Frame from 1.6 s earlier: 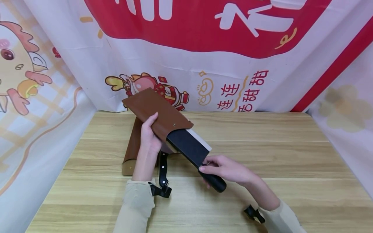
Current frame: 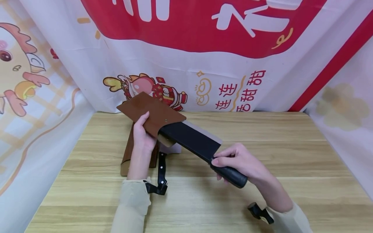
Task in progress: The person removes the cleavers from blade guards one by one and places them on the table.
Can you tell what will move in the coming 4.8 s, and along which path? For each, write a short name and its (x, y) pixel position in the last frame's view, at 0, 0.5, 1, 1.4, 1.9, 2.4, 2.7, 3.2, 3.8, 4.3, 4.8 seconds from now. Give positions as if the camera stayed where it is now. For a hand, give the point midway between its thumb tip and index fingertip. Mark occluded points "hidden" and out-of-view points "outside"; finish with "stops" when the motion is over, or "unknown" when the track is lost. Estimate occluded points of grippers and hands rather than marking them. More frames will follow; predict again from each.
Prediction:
brown leather blade guard: (150, 115) (129, 113) (151, 113) (177, 120) (194, 131) (199, 135) (201, 136) (202, 138) (202, 140) (201, 140) hidden
black-bladed cleaver: (198, 144) (215, 139) (229, 131) (237, 126) (242, 124) (243, 125) (243, 125) (242, 126) (237, 132) (232, 135) hidden
left hand: (146, 110) (128, 111) (147, 111) (171, 118) (186, 123) (192, 129) (194, 131) (195, 132) (196, 135) (192, 133) unknown
right hand: (208, 163) (220, 157) (230, 147) (238, 141) (241, 137) (241, 136) (241, 135) (240, 135) (235, 141) (230, 145) unknown

